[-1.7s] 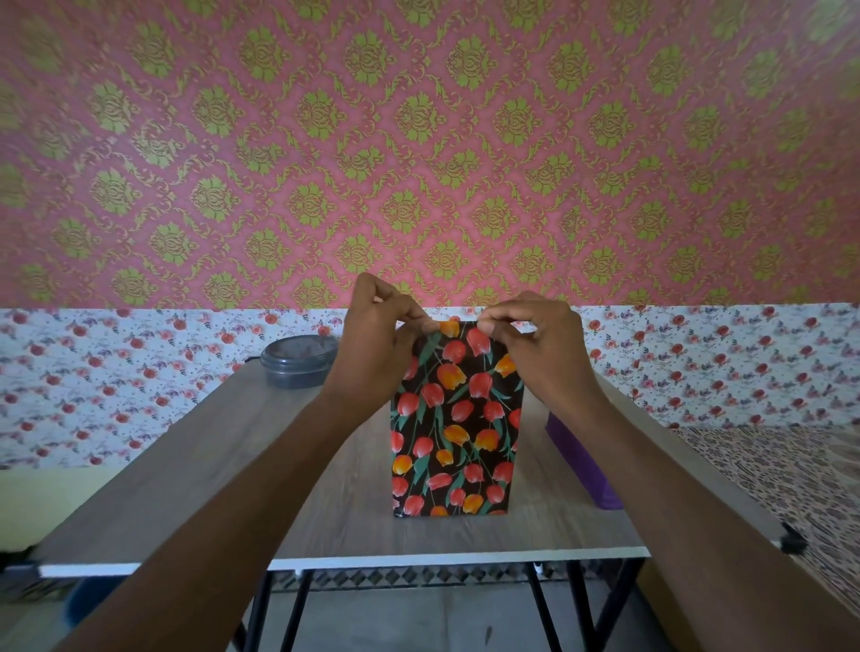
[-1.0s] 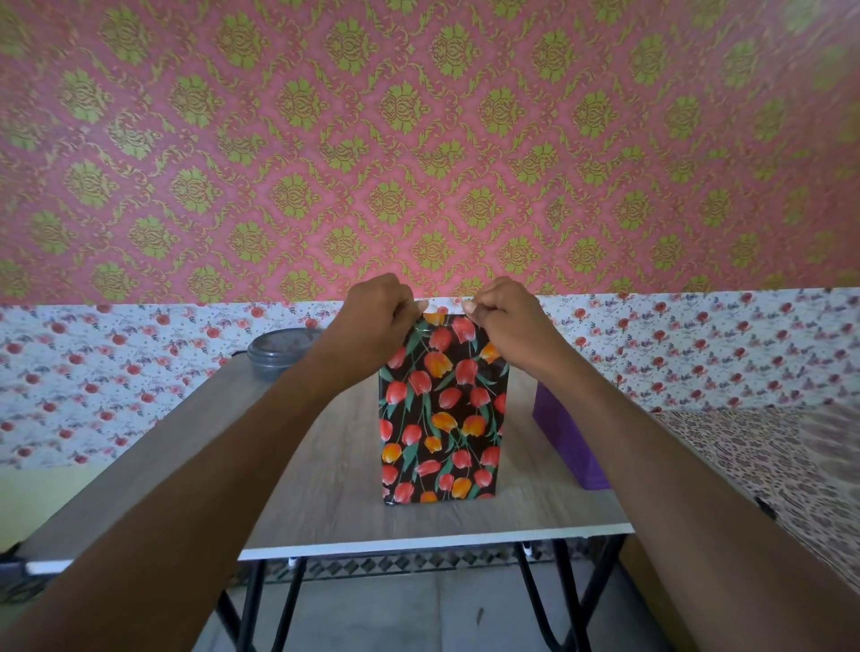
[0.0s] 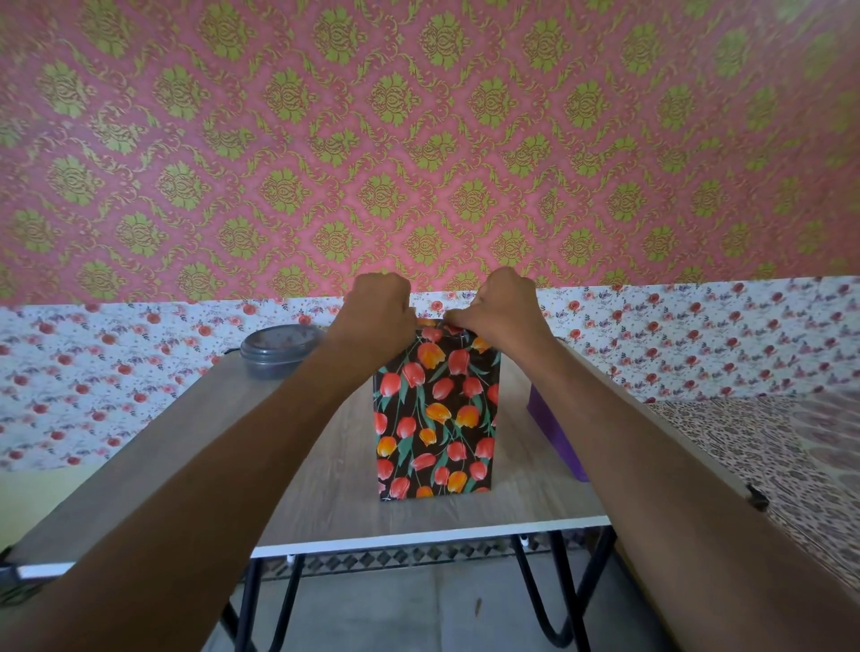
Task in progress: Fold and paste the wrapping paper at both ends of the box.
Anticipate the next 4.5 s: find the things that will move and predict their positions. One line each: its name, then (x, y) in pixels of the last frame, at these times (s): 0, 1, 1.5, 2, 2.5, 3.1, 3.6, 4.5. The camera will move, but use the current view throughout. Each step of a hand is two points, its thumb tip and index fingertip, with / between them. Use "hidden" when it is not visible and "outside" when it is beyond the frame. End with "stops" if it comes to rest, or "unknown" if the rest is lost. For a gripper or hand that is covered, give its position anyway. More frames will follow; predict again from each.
left hand: (404, 304)/(397, 316) (439, 323)/(435, 323) (434, 322)/(430, 320) (435, 323)/(432, 322) (433, 323)/(432, 320) (434, 323)/(433, 323) (434, 324)/(435, 323) (433, 330)/(433, 325)
right hand: (448, 315)/(486, 314) (506, 306)/(507, 304) (574, 417)/(609, 431) (579, 415)/(604, 417) (584, 403)/(612, 439) (614, 458)/(612, 459) (558, 359)/(565, 322) (473, 321)/(478, 308)

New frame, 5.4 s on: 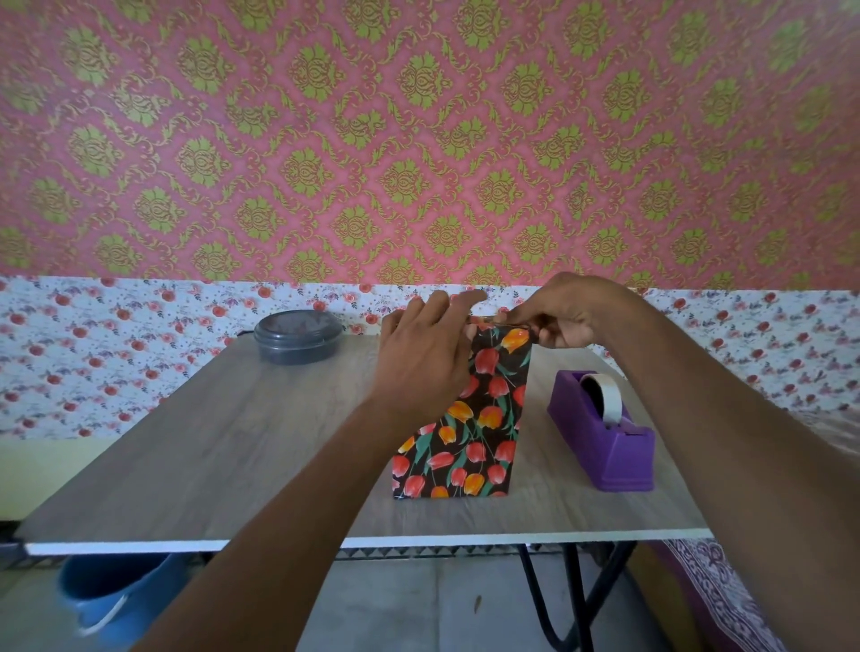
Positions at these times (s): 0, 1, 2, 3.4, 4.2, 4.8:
left hand: (466, 323)/(474, 301) (471, 323)/(470, 311) (468, 327)/(471, 312) (444, 310)/(434, 312) (429, 322)/(422, 317) (429, 323)/(412, 309)
right hand: (499, 326)/(515, 326) (604, 422)/(638, 431) (605, 420)/(638, 435) (565, 333)/(560, 318) (456, 311)/(472, 289) (445, 320)/(463, 316)

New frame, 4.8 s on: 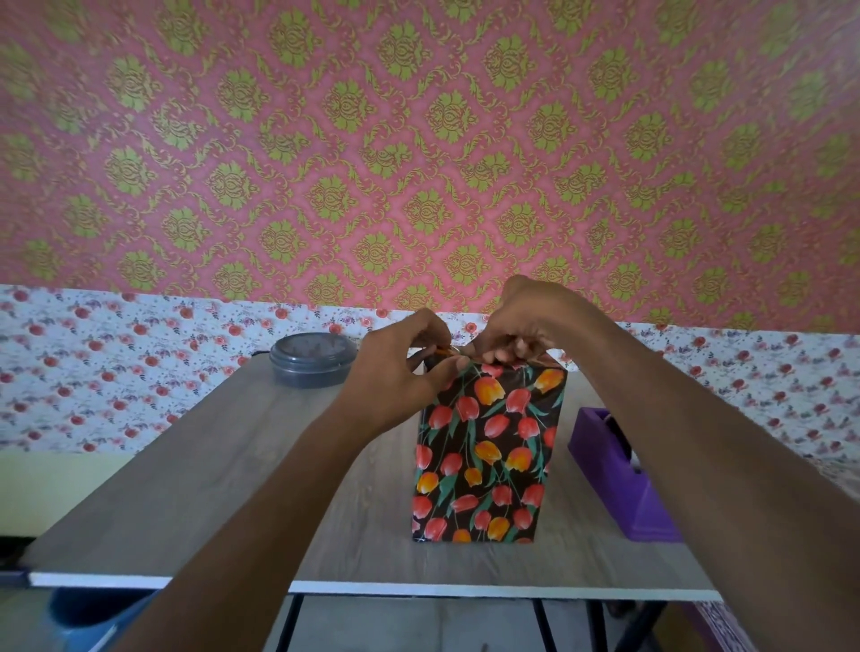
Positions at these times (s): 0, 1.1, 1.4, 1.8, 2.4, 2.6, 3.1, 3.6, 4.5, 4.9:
tulip-patterned wrapped box: (484, 450) (487, 451) (485, 450) (464, 414) (433, 470) (434, 469) (442, 469) (421, 470) stops
purple tape dispenser: (618, 477) (618, 477) (618, 477) (618, 477) (618, 477) (618, 477) (618, 477) (623, 471) (663, 470) (658, 469)
left hand: (464, 359)/(446, 343) (469, 352)/(471, 348) (486, 371)/(452, 364) (420, 333)/(402, 347) (356, 446)/(344, 458) (389, 443)/(375, 417) (376, 433)/(371, 425) (580, 513)/(572, 476) (734, 533)/(695, 516) (699, 525)/(692, 510)
right hand: (477, 355)/(494, 351) (498, 350)/(532, 336) (539, 372)/(549, 391) (490, 411)/(499, 377) (474, 442)/(484, 419) (468, 449)/(478, 421) (509, 438)/(514, 417) (656, 493)/(670, 472) (710, 493)/(750, 504) (712, 494)/(747, 474)

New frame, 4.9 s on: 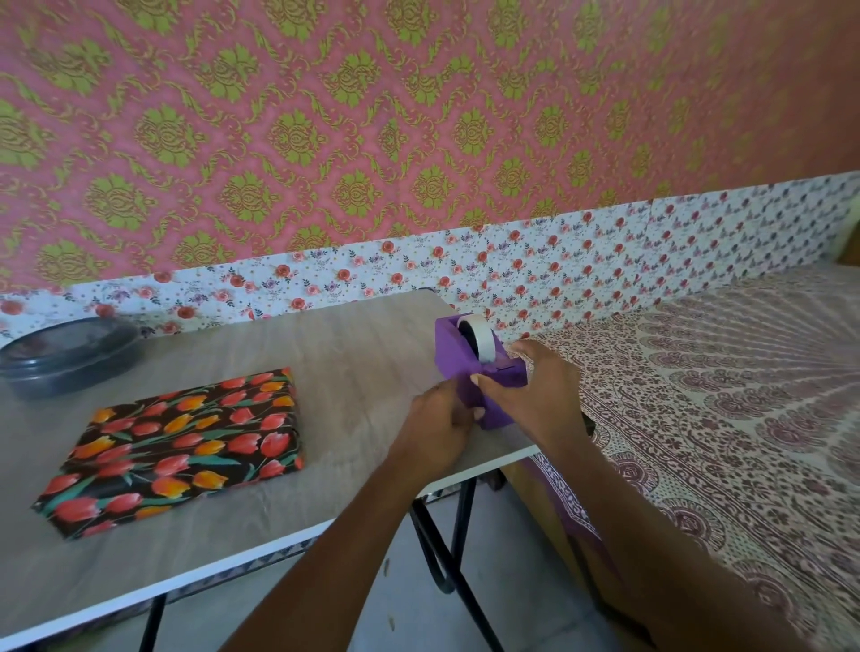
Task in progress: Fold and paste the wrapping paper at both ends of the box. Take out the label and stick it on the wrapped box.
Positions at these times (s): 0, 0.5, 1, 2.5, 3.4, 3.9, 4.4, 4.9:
tulip-patterned wrapped box: (177, 450) (177, 450) (208, 427) (295, 386) stops
round clear plastic container: (73, 372) (73, 372) (73, 372) (70, 372) outside (2, 517) (11, 501) (7, 498)
round grey lid: (67, 347) (67, 347) (67, 347) (62, 342) outside outside stops
left hand: (474, 408)/(471, 396) (247, 423)/(254, 397) (117, 448)/(94, 433) (32, 386)/(30, 344) outside outside outside (25, 481)/outside
right hand: (479, 377)/(511, 349) (357, 400)/(369, 376) (266, 411)/(282, 388) (80, 356)/(78, 330) (41, 497)/(25, 457) (63, 495)/(95, 447) (58, 493)/(91, 461) (49, 493)/(79, 464)

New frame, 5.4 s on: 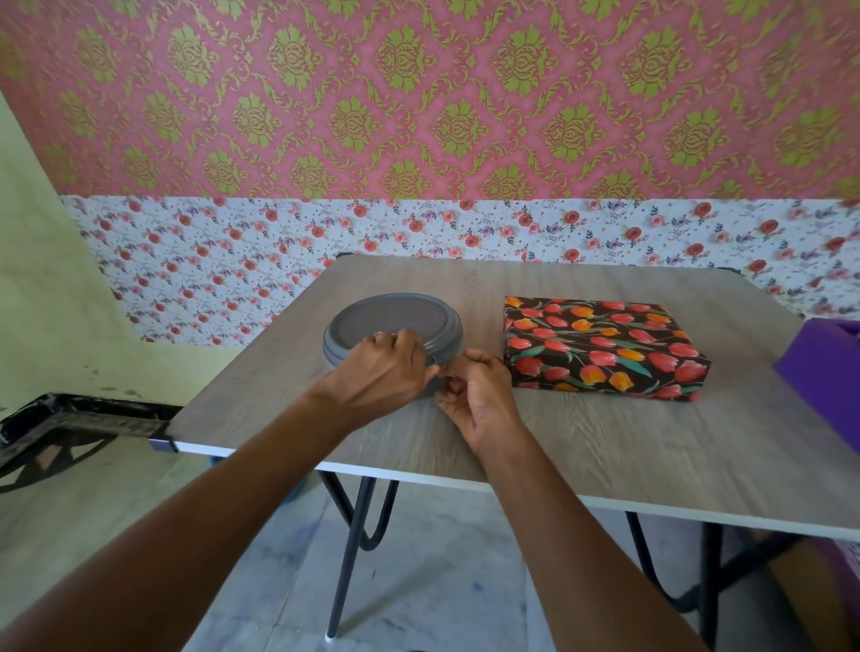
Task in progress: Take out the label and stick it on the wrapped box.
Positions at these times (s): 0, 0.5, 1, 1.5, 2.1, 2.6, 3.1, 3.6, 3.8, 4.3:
round clear plastic container: (396, 367) (389, 356) (404, 350) (415, 339) stops
round grey lid: (392, 331) (286, 302) (273, 364) (283, 360) stops
white sticker label: hidden (408, 341) (408, 341) (416, 329) (408, 326) (394, 322) (505, 382) (536, 403) (534, 410) (536, 411)
left hand: (433, 356)/(398, 349) (241, 277)/(235, 259) (228, 394)/(220, 400) (235, 370)/(228, 416) (234, 371)/(228, 411) (230, 380)/(229, 408) (488, 423)/(497, 382) (505, 425)/(520, 405) (497, 427)/(518, 405) (506, 416)/(513, 396)
right hand: (436, 371)/(454, 351) (436, 364)/(436, 347) (437, 344)/(446, 341) (453, 318)/(438, 320) (439, 329)/(426, 320) (426, 336)/(422, 327) (512, 387)/(512, 377) (519, 415)/(523, 388) (517, 419)/(522, 396) (521, 412)/(522, 394)

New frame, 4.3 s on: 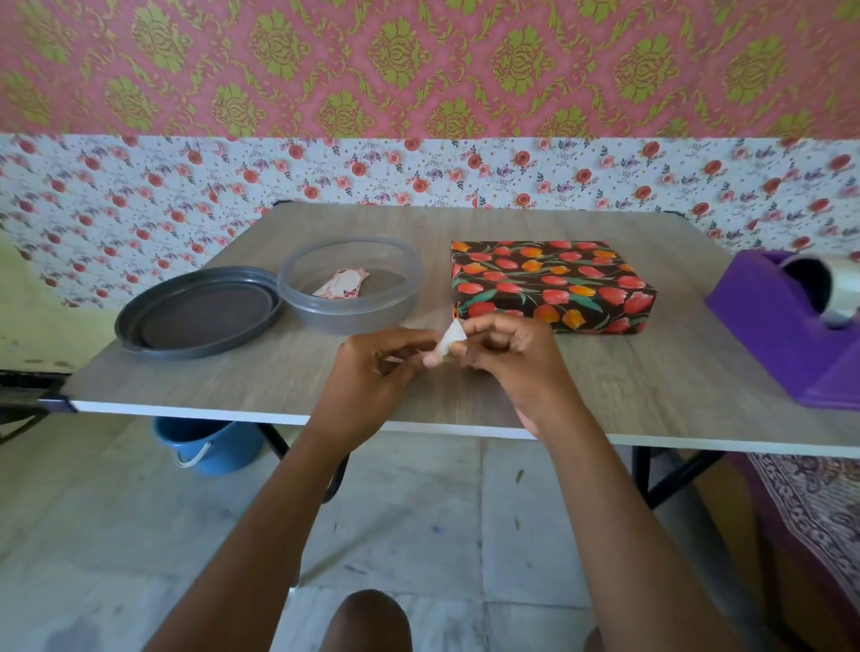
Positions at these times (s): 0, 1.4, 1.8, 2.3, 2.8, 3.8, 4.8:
white sticker label: (450, 337) (441, 341) (443, 337) (437, 337) (442, 345) (479, 345) (490, 361)
label backing paper: hidden hidden hidden hidden hidden (449, 311) (407, 343)
left hand: (435, 353)/(443, 333) (426, 333)/(433, 353) (417, 336)/(427, 350) (416, 338)/(424, 357) (422, 342)/(428, 362) (351, 337)/(361, 323) (421, 361)/(412, 338)
right hand: (453, 351)/(455, 332) (434, 384)/(431, 364) (437, 373)/(432, 362) (433, 376)/(438, 369) (441, 354)/(442, 369) (498, 324)/(493, 345) (499, 325)/(495, 337)

